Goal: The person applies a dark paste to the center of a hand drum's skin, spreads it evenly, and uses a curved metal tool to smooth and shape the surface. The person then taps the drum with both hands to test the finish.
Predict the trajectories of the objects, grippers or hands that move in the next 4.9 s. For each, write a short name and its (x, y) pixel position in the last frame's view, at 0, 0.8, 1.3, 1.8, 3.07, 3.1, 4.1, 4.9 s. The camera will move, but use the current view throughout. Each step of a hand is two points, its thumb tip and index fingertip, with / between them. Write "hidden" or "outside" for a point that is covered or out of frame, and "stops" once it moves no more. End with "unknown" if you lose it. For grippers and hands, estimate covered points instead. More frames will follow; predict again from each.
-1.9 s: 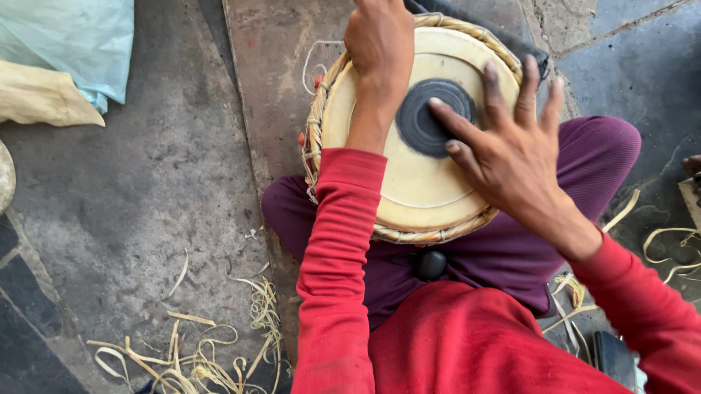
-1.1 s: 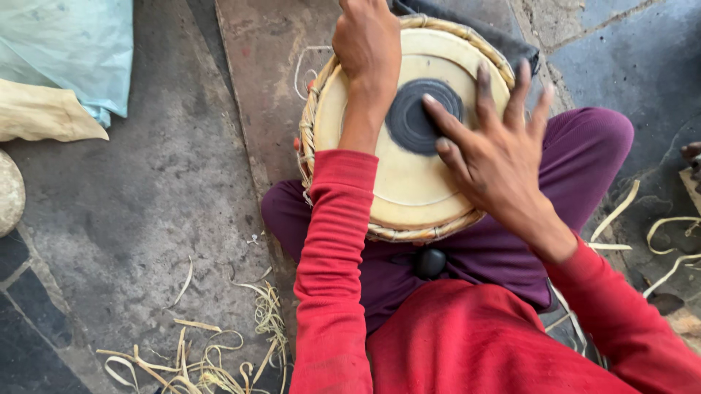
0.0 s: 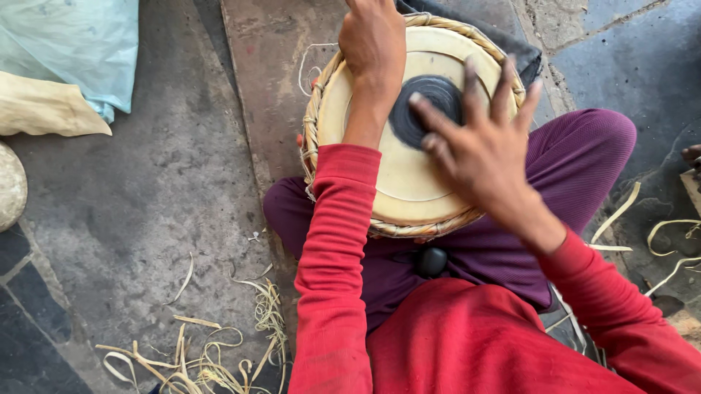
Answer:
left hand: outside/(375, 1) (326, 23)/(310, 13) outside/(359, 9) (368, 16)/(369, 28) (361, 9)/(357, 2) (361, 9)/(356, 2) (356, 4)/(350, 2) (298, 32)/(294, 35)
right hand: (433, 148)/(424, 112) (484, 114)/(511, 76) (419, 168)/(406, 127) (420, 161)/(406, 122) (410, 168)/(404, 125) (409, 171)/(402, 129) (406, 165)/(397, 125) (433, 170)/(417, 137)

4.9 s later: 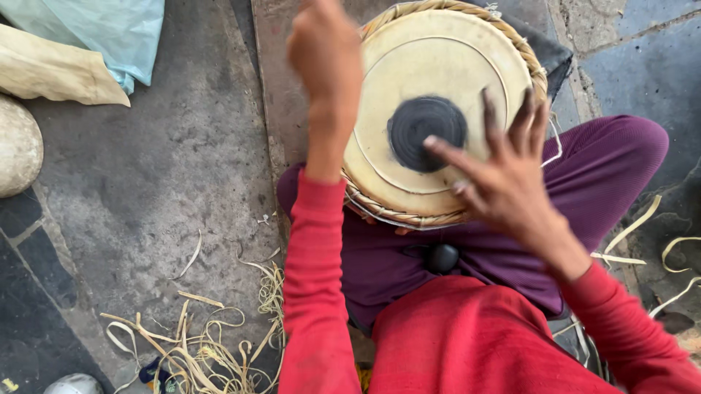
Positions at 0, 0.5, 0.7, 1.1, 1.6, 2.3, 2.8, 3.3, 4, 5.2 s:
long flat metal blade: hidden hidden hidden hidden hidden hidden hidden hidden (609, 127) (671, 170)
left hand: (327, 15)/(322, 17) (395, 3)/(393, 16) (395, 1)/(391, 16) outside/(389, 14) (332, 23)/(322, 12) (387, 17)/outside (383, 13)/outside (380, 9)/outside (501, 182)/(486, 159) (537, 213)/(499, 188)
right hand: (453, 166)/(439, 131) (443, 164)/(434, 125) (446, 192)/(442, 147) (438, 162)/(432, 124) (514, 109)/(535, 72) (465, 155)/(452, 119) (450, 160)/(441, 123) (444, 163)/(440, 122) (551, 176)/(554, 100) (614, 208)/(564, 166)

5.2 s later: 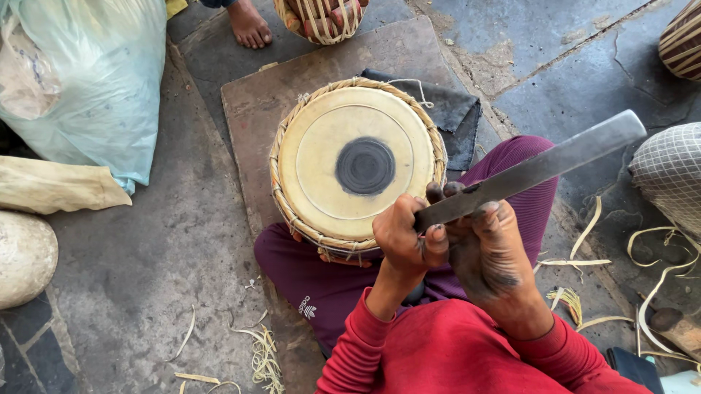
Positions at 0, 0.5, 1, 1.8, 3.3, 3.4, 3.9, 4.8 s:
long flat metal blade: (528, 172) (546, 179) (542, 173) (459, 173) (305, 279) hidden hidden hidden
left hand: (442, 225)/(422, 214) (448, 235)/(431, 221) (451, 233)/(432, 224) (406, 229)/(387, 230) (269, 326)/(259, 329) (288, 305)/(277, 306) (365, 127)/(329, 100) (394, 129)/(395, 99)
right hand: (495, 209)/(460, 186) (489, 221)/(467, 198) (495, 215)/(467, 195) (437, 205)/(431, 194) (345, 309)/(339, 294) (418, 231)/(415, 221) (545, 228)/(554, 228) (472, 181)/(490, 145)

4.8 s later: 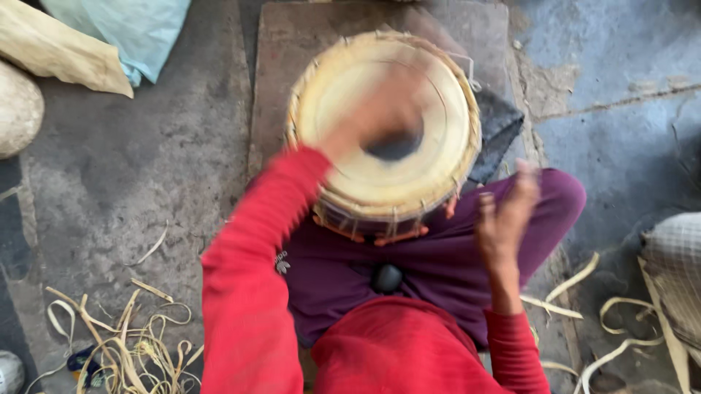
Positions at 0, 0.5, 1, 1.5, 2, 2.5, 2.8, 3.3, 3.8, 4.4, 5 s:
hand drum with cream skin and black center: (383, 128) (359, 112) (341, 119) (335, 126) (330, 121) (346, 129) (366, 134) (390, 139) stops
left hand: (433, 116)/(447, 84) (442, 123)/(465, 94) (406, 114)/(424, 88) (356, 72)/(357, 39) (387, 100)/(389, 67) (383, 121)/(370, 79) (437, 266)/(446, 251) (342, 158)/(300, 134) (344, 160)/(301, 138) stops
right hand: (489, 196)/(521, 167) (435, 155)/(466, 116) (408, 162)/(439, 119) (403, 160)/(443, 112) (396, 160)/(443, 115) (423, 170)/(464, 125) (440, 180)/(481, 141) (420, 182)/(474, 118) (423, 152)/(473, 88) (419, 148)/(470, 92) (420, 147)/(473, 92)

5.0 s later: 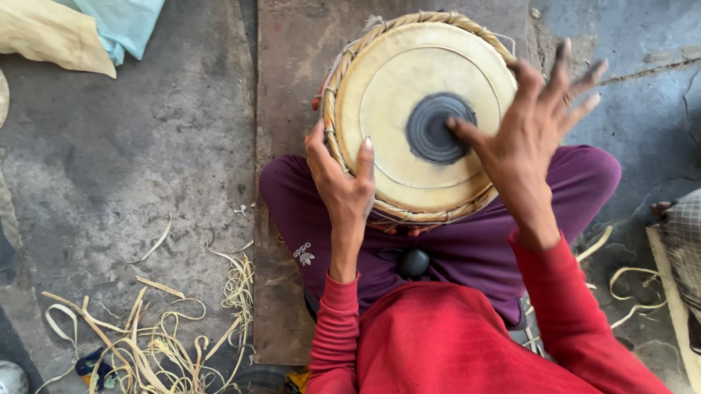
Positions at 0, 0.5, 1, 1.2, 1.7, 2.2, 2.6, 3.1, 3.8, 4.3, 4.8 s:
hand drum with cream skin and black center: (425, 117) (424, 117) (423, 117) (423, 116) (410, 106) (351, 87) (357, 92) (368, 97) (374, 103) (379, 106) (375, 100)
left hand: (368, 142)/(322, 120) (369, 143)/(322, 120) (365, 141)/(320, 120) (366, 147)/(323, 126) (501, 157)/(503, 106) (424, 175)/(432, 116) (325, 176)/(286, 97) (396, 193)/(362, 119) (385, 175)/(355, 118) (395, 162)/(377, 106) (367, 132)/(380, 108)
right hand: (446, 125)/(509, 65) (433, 128)/(495, 64) (432, 130)/(488, 77) (466, 117)/(510, 84) (506, 155)/(512, 131) (426, 123)/(446, 84) (433, 110)/(455, 88) (447, 123)/(468, 103) (453, 137)/(465, 123) (461, 141)/(470, 128) (451, 130)/(465, 118)

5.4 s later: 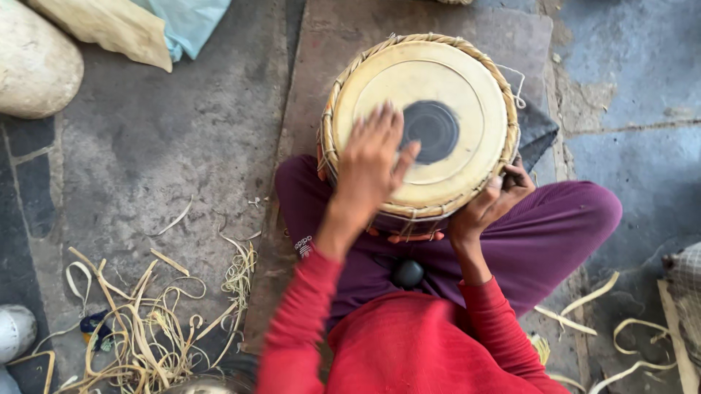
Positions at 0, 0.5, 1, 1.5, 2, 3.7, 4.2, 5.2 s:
hand drum with cream skin and black center: (419, 128) (430, 133) (430, 133) (430, 133) (430, 133) (443, 151) (445, 147) (442, 145)
smooth black polishing stone: (409, 274) hidden hidden hidden hidden hidden (434, 151) (419, 137)
left hand: (410, 143)/(393, 111) (484, 233)/(459, 180) (456, 139)/(452, 94) (492, 165)/(485, 117) (524, 216)/(529, 186) (496, 72)/(474, 59) (498, 70)/(474, 60) (490, 54)/(473, 57)
right hand: (497, 181)/(509, 169) (440, 268)/(443, 257) (403, 292)/(399, 264) (420, 281)/(416, 265) (583, 198)/(588, 192) (499, 100)/(505, 81) (456, 160)/(457, 135) (438, 139)/(444, 109)

